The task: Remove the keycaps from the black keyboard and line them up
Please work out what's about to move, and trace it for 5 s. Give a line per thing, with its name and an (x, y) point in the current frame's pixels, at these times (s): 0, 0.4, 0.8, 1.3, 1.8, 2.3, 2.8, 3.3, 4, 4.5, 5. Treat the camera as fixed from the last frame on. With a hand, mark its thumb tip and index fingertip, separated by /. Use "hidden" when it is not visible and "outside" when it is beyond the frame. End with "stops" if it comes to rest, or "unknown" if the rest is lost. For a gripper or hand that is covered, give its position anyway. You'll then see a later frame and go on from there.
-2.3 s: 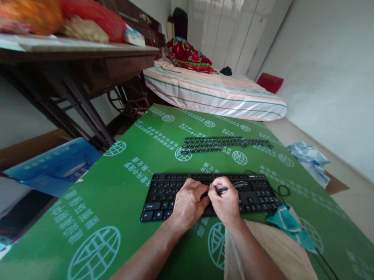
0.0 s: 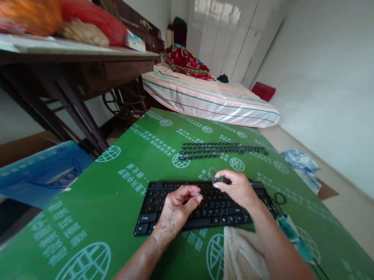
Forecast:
wire keycap puller with black handle: (222, 179) (228, 155) (225, 153) (225, 153) (225, 153) (225, 153) (237, 174) (228, 197) (228, 196) (221, 194) (219, 196)
black keycap: (214, 181) (224, 158) stops
left hand: (202, 198)/(201, 194) (200, 199)/(200, 195) (200, 200)/(201, 198) (200, 200)/(200, 198) (201, 198)/(201, 197) (201, 199)/(201, 197) (201, 199)/(201, 198) (211, 212)/(213, 211) (205, 203)/(207, 206) stops
right hand: (215, 184)/(215, 181) (223, 160)/(224, 159) (221, 159)/(221, 156) (220, 158)/(220, 156) (220, 158)/(220, 156) (221, 158)/(221, 155) (232, 160)/(231, 175) (214, 192)/(213, 200) (215, 194)/(221, 204) (209, 194)/(215, 203) (209, 196)/(214, 203)

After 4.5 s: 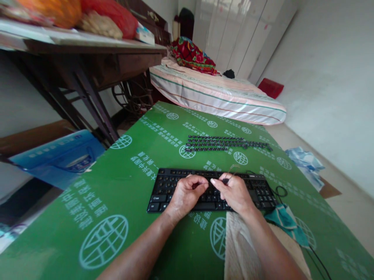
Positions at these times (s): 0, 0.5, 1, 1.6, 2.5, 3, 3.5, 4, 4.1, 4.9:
wire keycap puller with black handle: (224, 181) (222, 183) (224, 184) (225, 185) (238, 186) (227, 189) (226, 187) (238, 159) (240, 155) (233, 148)
black keycap: hidden hidden hidden hidden (215, 182) (213, 181) (212, 182) (231, 159) (234, 155) (229, 148)
left hand: (207, 185)/(209, 188) (208, 187)/(210, 190) (211, 196)/(216, 195) (214, 191)/(215, 194) (213, 187)/(215, 182) (214, 185)/(212, 181) (215, 185)/(211, 184) (212, 185)/(211, 183) (212, 185)/(211, 184) (211, 185)/(211, 187)
right hand: (213, 180)/(218, 189) (213, 183)/(216, 189) (218, 184)/(221, 186) (220, 186)/(221, 187) (226, 178)/(228, 186) (222, 185)/(213, 178) (216, 186)/(212, 185) (232, 162)/(230, 160) (234, 158)/(233, 157) (229, 151)/(228, 148)

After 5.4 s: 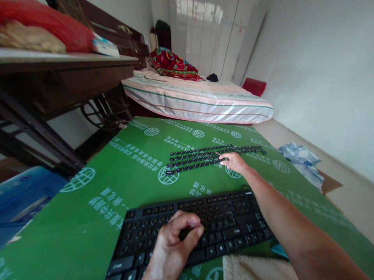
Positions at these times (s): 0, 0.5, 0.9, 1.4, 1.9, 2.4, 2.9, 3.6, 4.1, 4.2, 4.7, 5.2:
wire keycap puller with black handle: (225, 159) (225, 159) (225, 159) (226, 176) (230, 214) (226, 214) (223, 216) (223, 219) (227, 220) (228, 220) (234, 218) (238, 226)
left hand: (200, 228)/(200, 230) (201, 228)/(201, 231) (201, 228)/(201, 231) (198, 224)/(198, 223) (199, 223)/(198, 220) (201, 226)/(201, 223) (202, 227)/(201, 223) (208, 237)/(214, 235) (213, 231)/(218, 230) (214, 230)/(218, 230) (216, 231)/(219, 230) (214, 228)/(214, 219)
right hand: (221, 164)/(219, 159) (221, 164)/(219, 159) (221, 164)/(219, 159) (227, 147)/(225, 156) (211, 224)/(217, 226) (211, 229)/(216, 228) (211, 227)/(215, 230) (215, 220)/(217, 223) (220, 222)/(223, 225) (221, 222)/(224, 225) (221, 219)/(228, 224) (224, 216)/(226, 225)

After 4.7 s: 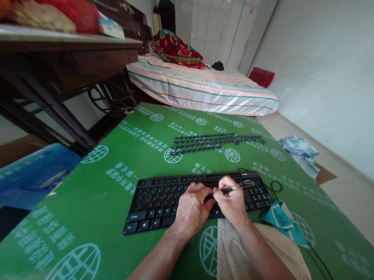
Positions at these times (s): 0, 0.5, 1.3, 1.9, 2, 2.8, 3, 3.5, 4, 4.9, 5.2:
wire keycap puller with black handle: (227, 190) (230, 193) (212, 191) (210, 188) (210, 187) (229, 146) (228, 145) (227, 144) (227, 144) (235, 180) (230, 184)
black keycap: hidden (209, 189) (203, 188) (202, 186) (204, 185) (225, 146) stops
left hand: (211, 200)/(214, 199) (209, 196)/(210, 190) (206, 192)/(202, 190) (203, 190)/(203, 187) (203, 190)/(204, 187) (202, 192)/(204, 188) (202, 192)/(205, 187) (202, 192)/(205, 188) (203, 193)/(204, 189) (203, 189)/(205, 188) (203, 190)/(206, 190)
right hand: (216, 190)/(222, 194) (218, 186)/(219, 193) (208, 195)/(202, 190) (204, 193)/(201, 190) (205, 193)/(201, 190) (225, 150)/(224, 147) (224, 149)/(223, 146) (224, 149)/(222, 145) (224, 148)/(223, 144) (223, 182)/(225, 188) (215, 192)/(220, 196)

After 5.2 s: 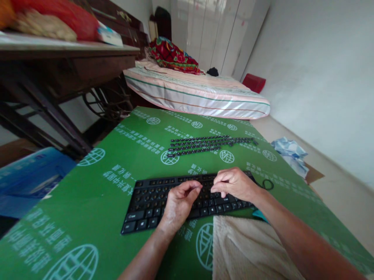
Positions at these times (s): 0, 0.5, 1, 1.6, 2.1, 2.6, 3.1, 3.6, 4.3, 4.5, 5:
wire keycap puller with black handle: (224, 182) (220, 185) (215, 189) (218, 190) (226, 189) (226, 192) (227, 190) (235, 187) (218, 190) (217, 188) (216, 186)
black keycap: hidden hidden hidden hidden hidden hidden (208, 188) (207, 185) (206, 183) stops
left hand: (199, 189)/(202, 189) (202, 192)/(206, 192) (202, 198)/(209, 198) (204, 195)/(213, 196) (209, 194)/(214, 196) (208, 190)/(212, 194) (208, 191)/(214, 193) (209, 188)/(209, 183) (207, 186)/(209, 182) (206, 184)/(210, 183) (206, 182)/(210, 181)
right hand: (210, 190)/(215, 193) (207, 191)/(213, 195) (210, 189)/(210, 191) (215, 191)/(214, 190) (218, 190)/(221, 193) (215, 186)/(221, 194) (215, 185)/(222, 192) (228, 181)/(221, 177) (209, 188)/(204, 184) stops

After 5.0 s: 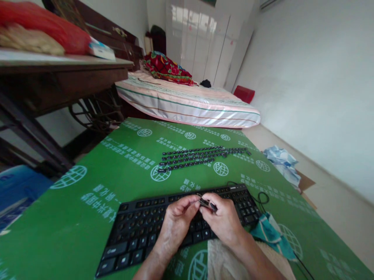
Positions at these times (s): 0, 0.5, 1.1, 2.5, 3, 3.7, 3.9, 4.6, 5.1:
wire keycap puller with black handle: (211, 206) (226, 160) (221, 156) (236, 171) (233, 205) (224, 203) (222, 203) (222, 201) (220, 201)
black keycap: (200, 200) (220, 163) stops
right hand: (204, 206)/(200, 202) (221, 165)/(221, 163) (216, 162)/(217, 159) (232, 159)/(230, 168) (218, 208)/(219, 208) (210, 211)/(213, 213) (211, 210)/(213, 213) (213, 215)/(214, 214) (209, 211)/(214, 211)

